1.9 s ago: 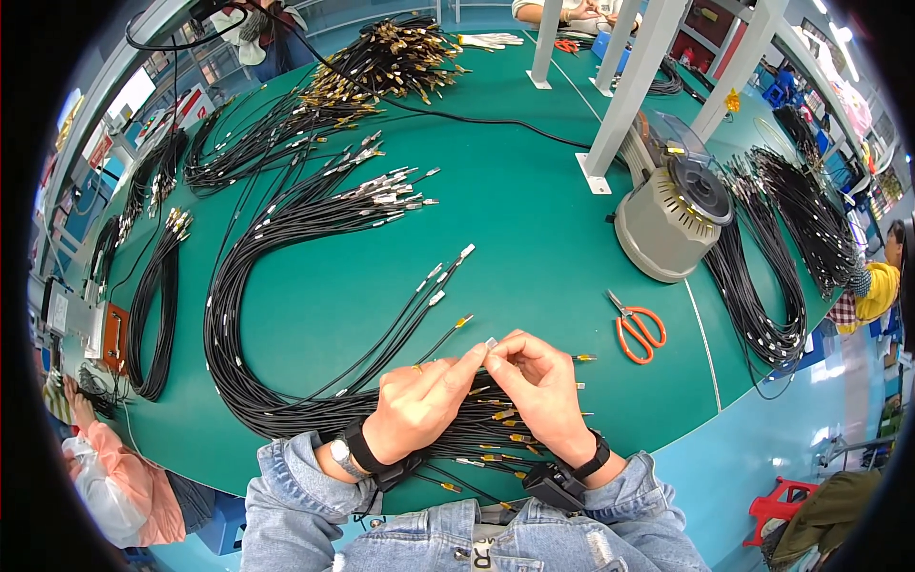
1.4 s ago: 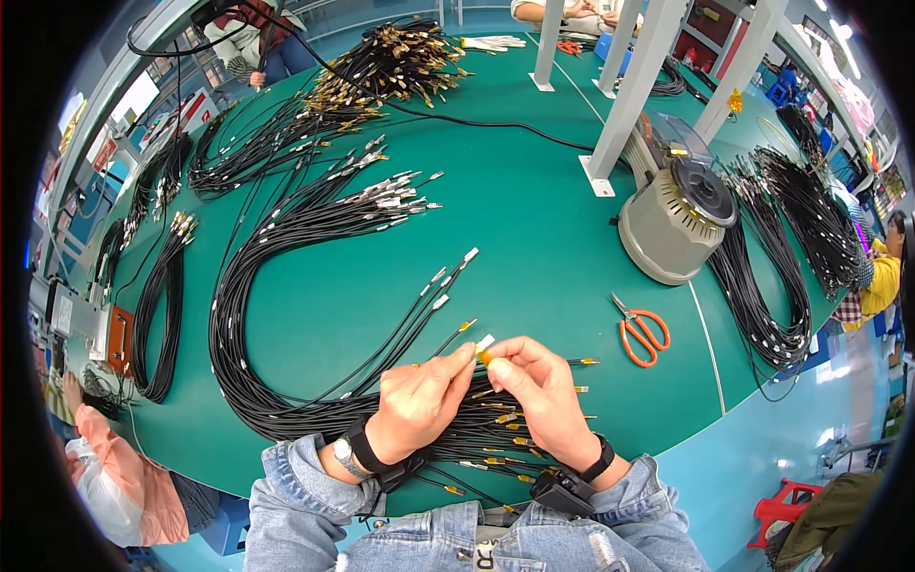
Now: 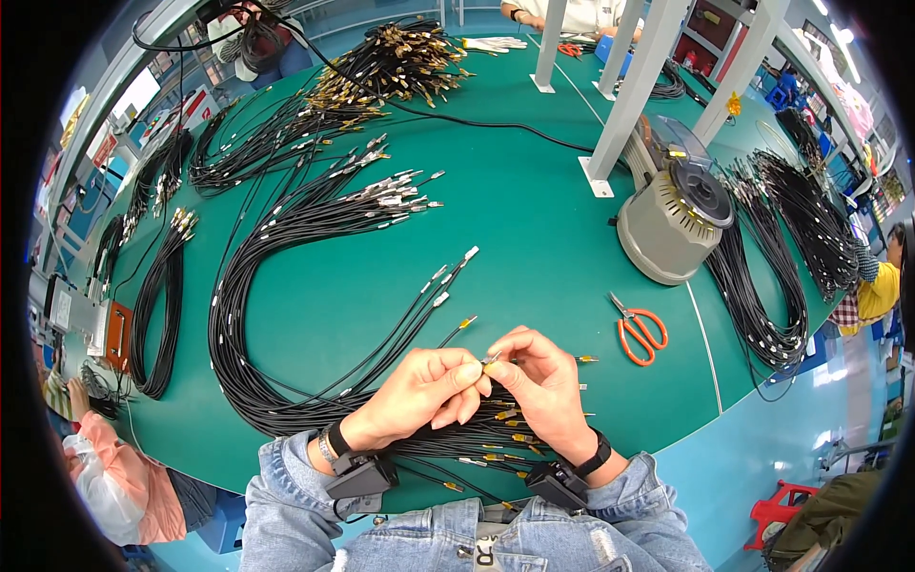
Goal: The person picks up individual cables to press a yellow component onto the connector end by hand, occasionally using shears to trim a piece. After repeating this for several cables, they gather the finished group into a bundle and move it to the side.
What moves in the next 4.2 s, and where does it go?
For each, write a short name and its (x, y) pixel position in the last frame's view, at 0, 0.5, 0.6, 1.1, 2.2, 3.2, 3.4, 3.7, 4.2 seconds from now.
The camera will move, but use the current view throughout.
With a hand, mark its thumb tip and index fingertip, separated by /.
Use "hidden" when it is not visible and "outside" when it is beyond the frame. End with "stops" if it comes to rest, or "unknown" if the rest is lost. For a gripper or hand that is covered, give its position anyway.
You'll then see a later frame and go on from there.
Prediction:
black cable with metal connector: (490, 362) (491, 383) (505, 394) hidden hidden hidden hidden hidden hidden
black cable with metal connector: (439, 299) (439, 299) (439, 299) (439, 299) (487, 347) (492, 354) stops
yellow tape piece: (486, 368) (485, 386) (497, 399) hidden hidden hidden hidden hidden hidden
yellow tape piece: hidden hidden hidden hidden (535, 333) (490, 358) stops
left hand: (477, 363)/(484, 394) (484, 382)/(475, 421) (497, 396)/(486, 415) (468, 356)/(463, 344) (466, 364)/(461, 354) (468, 369)/(463, 368) (469, 368)/(464, 367) (471, 369)/(463, 370) (467, 379)/(479, 361)
right hand: (492, 363)/(490, 361) (506, 369)/(494, 375) (535, 343)/(519, 355) (727, 236)/(716, 241) (546, 338)/(545, 345) (495, 370)/(492, 371) stops

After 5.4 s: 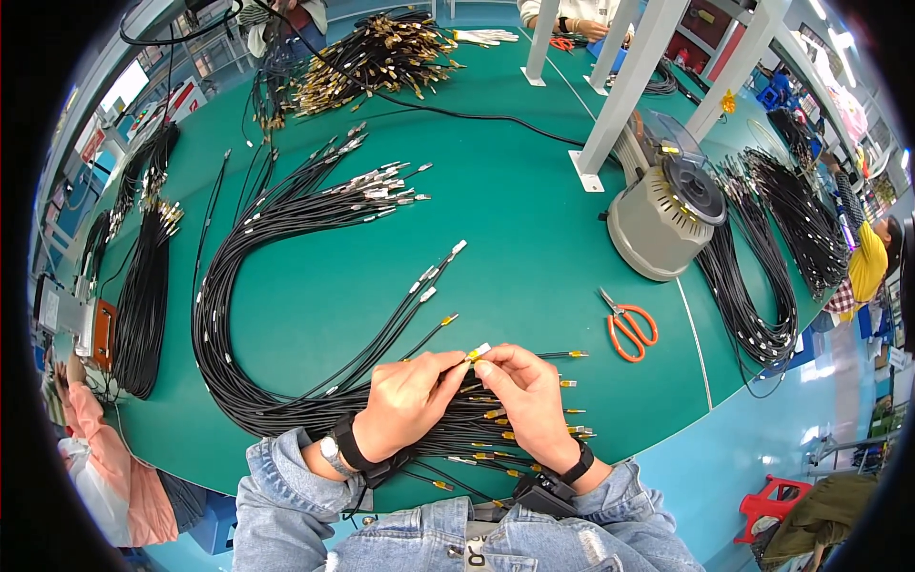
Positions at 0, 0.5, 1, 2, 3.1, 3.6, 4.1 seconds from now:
black cable with metal connector: (479, 350) (476, 347) (478, 351) (473, 371) hidden hidden hidden
yellow tape piece: (472, 356) (470, 353) (472, 356) (469, 375) hidden hidden hidden
left hand: (463, 368)/(462, 354) (460, 362)/(452, 357) (459, 363)/(456, 368) (459, 371)/(458, 402) (415, 328)/(412, 318) (425, 339)/(419, 332) (412, 326)/(404, 323)
right hand: (479, 369)/(475, 362) (476, 370)/(471, 362) (476, 369)/(472, 367) (476, 374)/(472, 371) (701, 221)/(693, 227) (698, 223)/(696, 230) (698, 234)/(689, 238)

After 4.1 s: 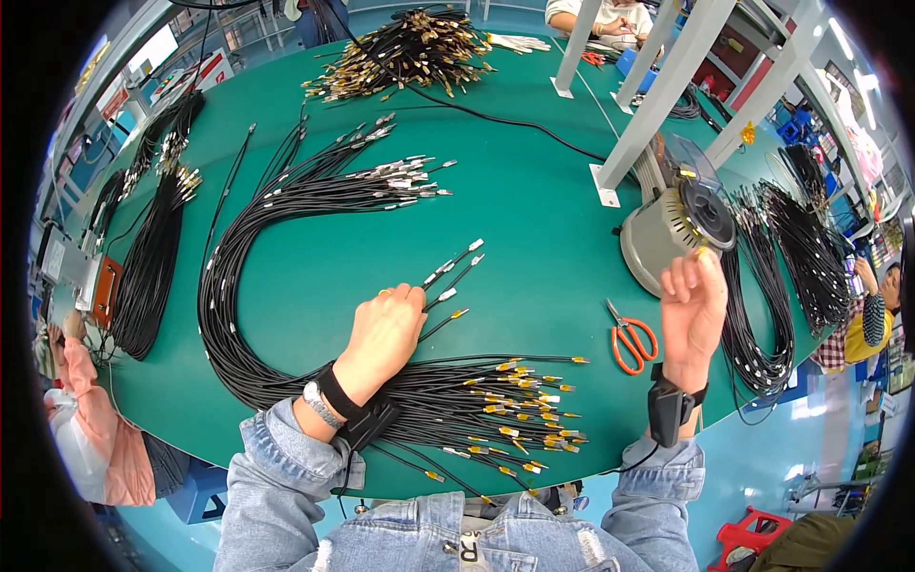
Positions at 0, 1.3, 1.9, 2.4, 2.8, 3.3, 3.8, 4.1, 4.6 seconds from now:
black cable with metal connector: (446, 295) (491, 344) stops
yellow tape piece: (702, 250) (490, 357) stops
left hand: (420, 317)/(413, 313) (476, 358)/(476, 341) (476, 361)/(476, 339) (477, 360)/(479, 343) (478, 361)/(480, 343) (476, 362)/(480, 348) (477, 365)/(487, 349) (475, 363)/(485, 345) (477, 361)/(476, 352)
right hand: (705, 256)/(696, 259) (489, 369)/(491, 369) stops

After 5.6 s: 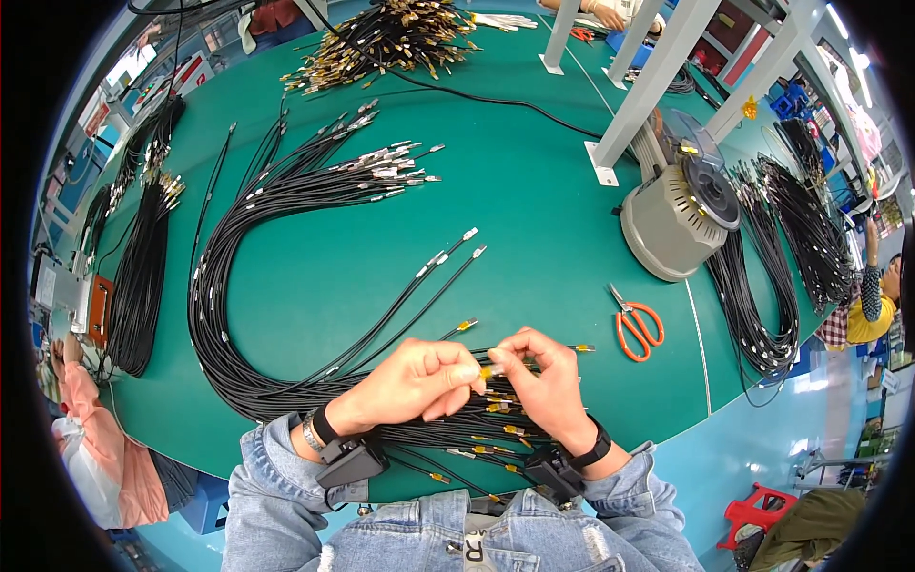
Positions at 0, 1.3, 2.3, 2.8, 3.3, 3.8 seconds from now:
black cable with metal connector: (493, 370) (491, 351) hidden hidden hidden hidden
black cable with metal connector: (479, 252) (479, 252) (501, 249) (540, 302) (544, 325) (545, 328)
yellow tape piece: (486, 372) (483, 353) hidden hidden hidden hidden
yellow tape piece: hidden hidden (716, 217) (558, 325) (540, 332) (540, 333)
left hand: (476, 368)/(477, 393) (480, 361)/(477, 370) (438, 313)/(436, 296) (515, 323)/(514, 307) (509, 341)/(515, 336) (504, 343)/(519, 337)
right hand: (492, 355)/(496, 351) (525, 332)/(513, 328) (725, 220)/(718, 220) (559, 336)/(556, 345) (542, 344)/(537, 347) (545, 345)/(540, 352)

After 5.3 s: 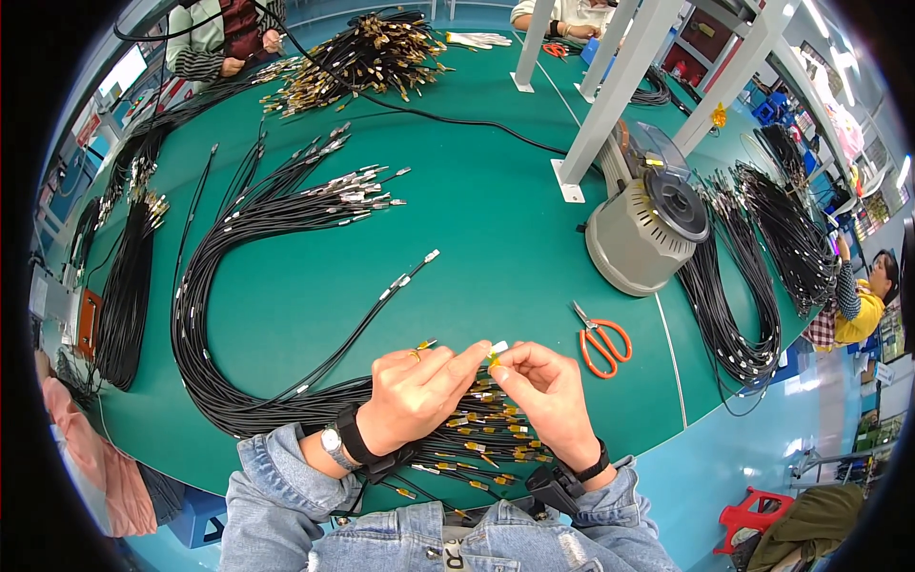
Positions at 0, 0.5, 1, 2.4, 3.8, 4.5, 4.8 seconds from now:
black cable with metal connector: (405, 280) (405, 280) (405, 280) (405, 280) (405, 280) (403, 285) (420, 295)
left hand: (464, 363)/(481, 346) (475, 364)/(474, 357) (477, 364)/(473, 369) (477, 356)/(479, 387) (385, 315)/(376, 301) (385, 303)/(376, 300) (403, 310)/(393, 302)
right hand: (494, 374)/(492, 369) (493, 370)/(494, 366) (495, 369)/(493, 364) (482, 374)/(485, 354) (656, 210)/(642, 209) (692, 192)/(703, 192) (681, 209)/(667, 201)

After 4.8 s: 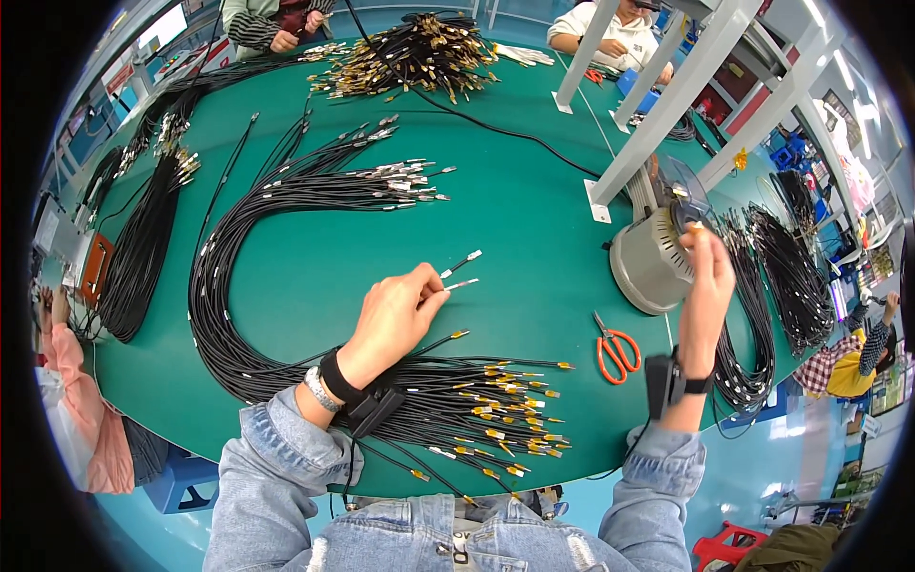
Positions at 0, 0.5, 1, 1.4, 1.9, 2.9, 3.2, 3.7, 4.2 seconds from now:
black cable with metal connector: (463, 285) (470, 312) (467, 338) (473, 330) (479, 326) (485, 336) (485, 337) (480, 326) (482, 324)
yellow tape piece: (695, 226) (494, 319) (494, 323) (517, 314) (478, 350) (473, 348) (473, 349) (470, 346) (470, 339)
left hand: (440, 298)/(431, 289) (448, 324)/(446, 314) (453, 334)/(453, 329) (460, 347)/(463, 344) (452, 341)/(455, 335) (455, 350)/(459, 343) (454, 353)/(460, 346) (441, 342)/(470, 323) (443, 340)/(466, 321)
right hand: (702, 238)/(689, 229) (494, 331)/(488, 330) (498, 333)/(491, 335) (518, 325)/(511, 329) (480, 352)/(475, 362) (479, 351)/(473, 359) (479, 352)/(473, 363) (484, 349)/(465, 347) (476, 348)/(466, 351)

